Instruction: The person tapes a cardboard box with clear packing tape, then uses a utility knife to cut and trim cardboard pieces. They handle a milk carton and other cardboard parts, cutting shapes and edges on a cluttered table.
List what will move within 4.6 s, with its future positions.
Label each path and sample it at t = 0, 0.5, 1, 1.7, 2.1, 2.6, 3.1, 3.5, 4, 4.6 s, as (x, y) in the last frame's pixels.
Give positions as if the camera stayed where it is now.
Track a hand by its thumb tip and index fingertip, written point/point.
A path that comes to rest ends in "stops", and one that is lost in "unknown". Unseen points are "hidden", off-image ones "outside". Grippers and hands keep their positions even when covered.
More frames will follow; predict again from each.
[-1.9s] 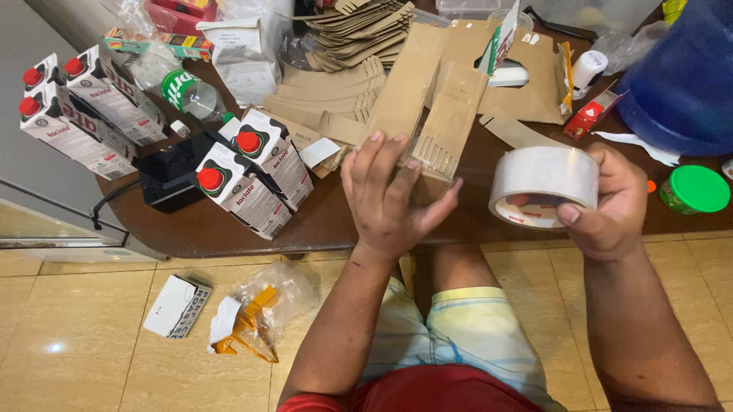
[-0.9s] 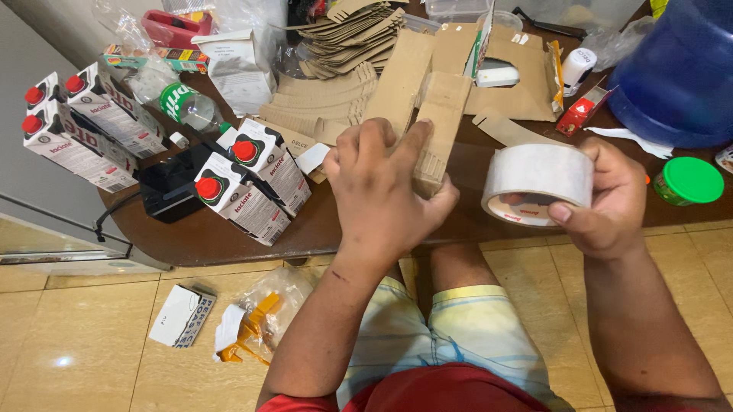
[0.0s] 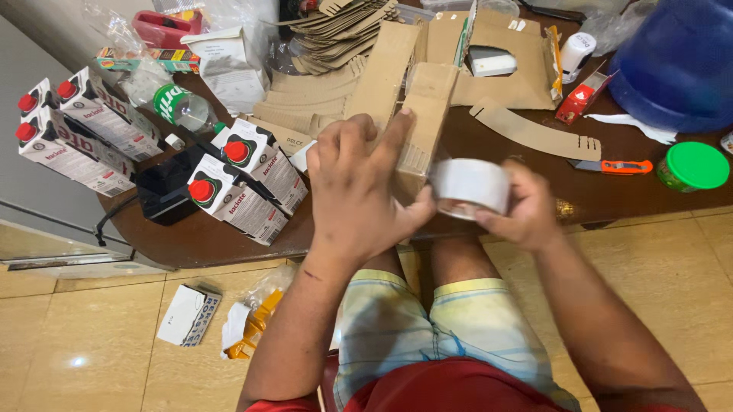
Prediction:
brown cardboard box: (407, 103) (397, 105) (389, 111) (392, 117) (381, 124) (377, 127) (375, 127) (357, 126) (373, 119) (392, 130)
roll of clear packing tape: (471, 189) (448, 190) (435, 192) (428, 203) (410, 200) (416, 215) (413, 213) (410, 214) (410, 219) (413, 233)
left hand: (426, 190)/(404, 114) (413, 183)/(408, 129) (412, 175)/(348, 101) (398, 164)/(345, 105) (360, 140)/(310, 100) (353, 131)/(305, 96) (358, 133)/(305, 94) (386, 184)/(293, 163) (371, 134)/(253, 110) (409, 181)/(369, 144)
right hand: (479, 215)/(485, 187) (453, 213)/(455, 186) (440, 220)/(445, 184) (427, 224)/(442, 205) (431, 211)/(423, 204) (399, 206)/(415, 212) (389, 204)/(411, 205) (390, 203)/(408, 204) (389, 211)/(409, 213) (401, 228)/(416, 228)

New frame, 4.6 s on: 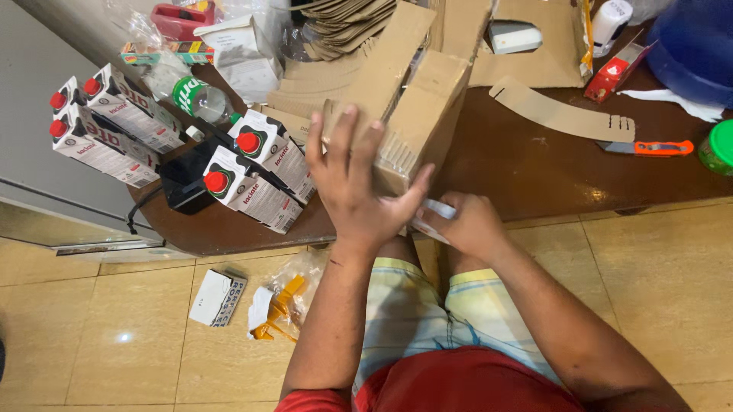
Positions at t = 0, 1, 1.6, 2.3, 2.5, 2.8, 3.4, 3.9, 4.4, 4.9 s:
brown cardboard box: (403, 109) (382, 103) (378, 93) (400, 102) (420, 104) (442, 104) (409, 98) (400, 94) (399, 85) (390, 85)
roll of clear packing tape: (433, 219) (438, 214) (432, 188) (432, 188) (432, 188) (432, 188) (432, 188) (426, 189) (418, 207) (409, 232)
orange utility knife: (649, 148) (649, 148) (623, 147) (509, 216) (456, 223) (455, 215) (508, 183) (569, 164) stops
left hand: (424, 164)/(377, 126) (402, 173)/(297, 146) (401, 156)/(312, 128) (411, 167)/(317, 130) (422, 160)/(356, 92) (440, 175)/(398, 107) (414, 153)/(350, 91) (399, 145)/(330, 85) (404, 139)/(315, 87) (413, 155)/(327, 116)
right hand: (420, 213)/(437, 212) (434, 241)/(448, 199) (629, 162)/(624, 134) (511, 190)/(496, 185) (446, 196)/(434, 196) (438, 184)/(421, 187) (490, 192)/(484, 182) (419, 182)/(430, 188) (414, 175)/(410, 191) (414, 202)/(406, 218)

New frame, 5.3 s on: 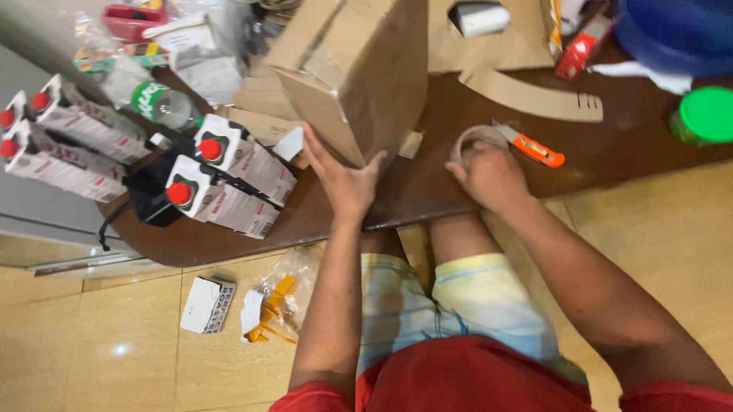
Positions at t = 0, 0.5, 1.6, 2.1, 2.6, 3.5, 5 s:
brown cardboard box: (353, 74) (369, 71) (444, 264) (449, 263) (444, 266) (437, 238) (437, 248)
left hand: (385, 155)/(302, 123) (389, 154)/(285, 111) (406, 329)/(386, 231) (424, 330)/(402, 231) (404, 329)/(402, 232) (352, 302)/(314, 219) (387, 312)/(377, 236)
right hand: (447, 168)/(463, 162) (414, 168)/(460, 74) (483, 340)/(505, 243) (489, 316)/(499, 231) (492, 320)/(508, 244) (523, 272)/(543, 170) (485, 156)/(473, 126)

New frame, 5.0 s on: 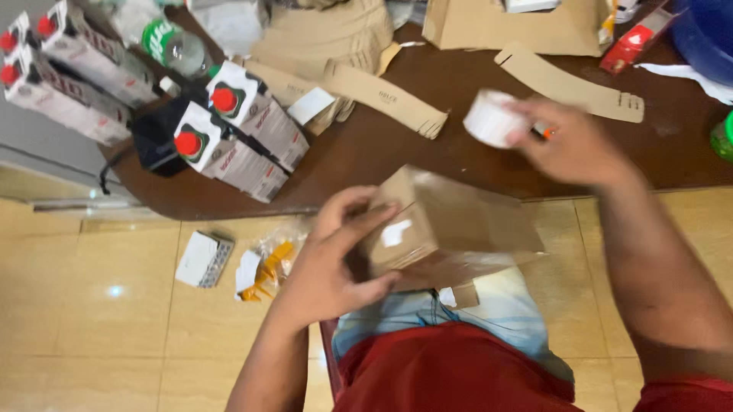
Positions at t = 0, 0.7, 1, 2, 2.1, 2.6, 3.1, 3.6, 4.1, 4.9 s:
brown cardboard box: (447, 229) (468, 228) (468, 228) (468, 228) (468, 228) (468, 228) (468, 228) (468, 228) (468, 228) (464, 235)
roll of clear packing tape: (496, 119) (505, 144) (492, 151) (499, 157) (530, 151) (580, 154) (627, 121) (673, 112) (688, 128) (659, 122)
left hand: (393, 288)/(393, 208) (425, 188)/(433, 144) (426, 183)/(430, 151) (417, 179)/(412, 182) (420, 185)/(416, 186) (404, 206)/(382, 188) (388, 210)/(366, 205) (393, 237)/(367, 223) (404, 259)/(390, 245) (407, 244)/(399, 234)
right hand: (507, 140)/(500, 106) (537, 122)/(514, 116) (491, 145)/(493, 121) (538, 182)/(479, 117) (545, 180)/(491, 114) (572, 199)/(526, 153) (651, 131)/(575, 88) (674, 131)/(614, 93) (675, 144)/(624, 107) (711, 132)/(613, 92)

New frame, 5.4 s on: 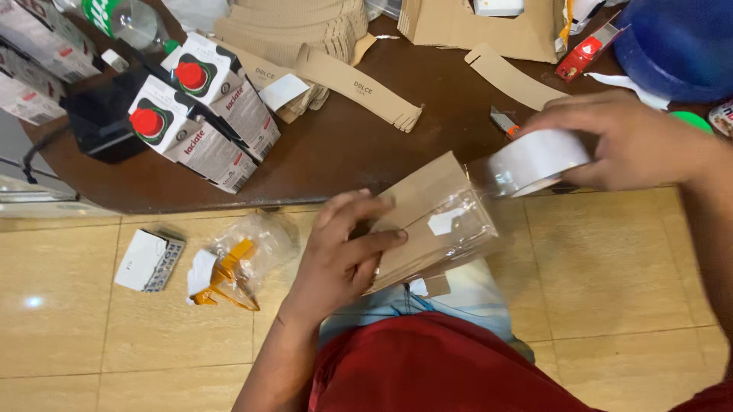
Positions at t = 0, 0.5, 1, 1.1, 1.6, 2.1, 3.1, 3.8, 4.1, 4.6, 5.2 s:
brown cardboard box: (421, 223) (413, 242) (367, 249) (353, 248) (343, 254) (345, 249) (346, 249) (354, 256) stops
roll of clear packing tape: (538, 162) (428, 195) (453, 188) (487, 182) (486, 203) (479, 212) (480, 224) (459, 218) (454, 221) (474, 230) (480, 241)
left hand: (376, 245)/(396, 235) (405, 279)/(375, 173) (313, 299)/(270, 213) (300, 304)/(253, 219) (287, 315)/(241, 235) (279, 313)/(265, 249) (425, 275)/(454, 202) (430, 278)/(452, 222) (435, 284)/(457, 254) (426, 286)/(444, 264) (412, 294)/(451, 271)
right hand: (568, 174)/(524, 135) (434, 216)/(413, 157) (465, 206)/(433, 162) (498, 198)/(471, 159) (500, 211)/(479, 182) (491, 223)/(471, 194) (487, 238)/(468, 208) (476, 218)/(475, 186) (485, 217)/(437, 207) (484, 234)/(481, 210) (485, 255)/(488, 235)

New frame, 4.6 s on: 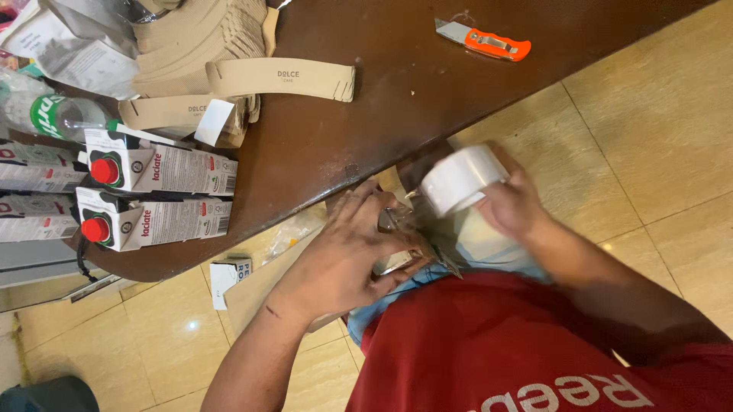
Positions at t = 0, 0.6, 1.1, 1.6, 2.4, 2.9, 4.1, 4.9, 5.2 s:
brown cardboard box: (326, 265) (321, 268) (322, 270) (327, 275) (323, 274) (325, 275) (328, 272) (281, 159) (280, 156)
roll of clear packing tape: (464, 180) (491, 178) (488, 181) (483, 207) (515, 196) (526, 200) (447, 221) outside outside
left hand: (404, 276)/(417, 247) (389, 291)/(420, 256) (381, 298)/(420, 261) (390, 302)/(432, 267) (392, 304)/(433, 269) (391, 308)/(434, 270) (390, 299)/(408, 224) (317, 208)/(197, 165) (248, 155)/(194, 151)
right hand: (476, 179)/(466, 152) (501, 192)/(497, 168) (511, 197)/(499, 173) (456, 209)/(434, 204) (453, 210)/(467, 202) (461, 212)/(484, 207) (425, 229)/(421, 218) outside outside

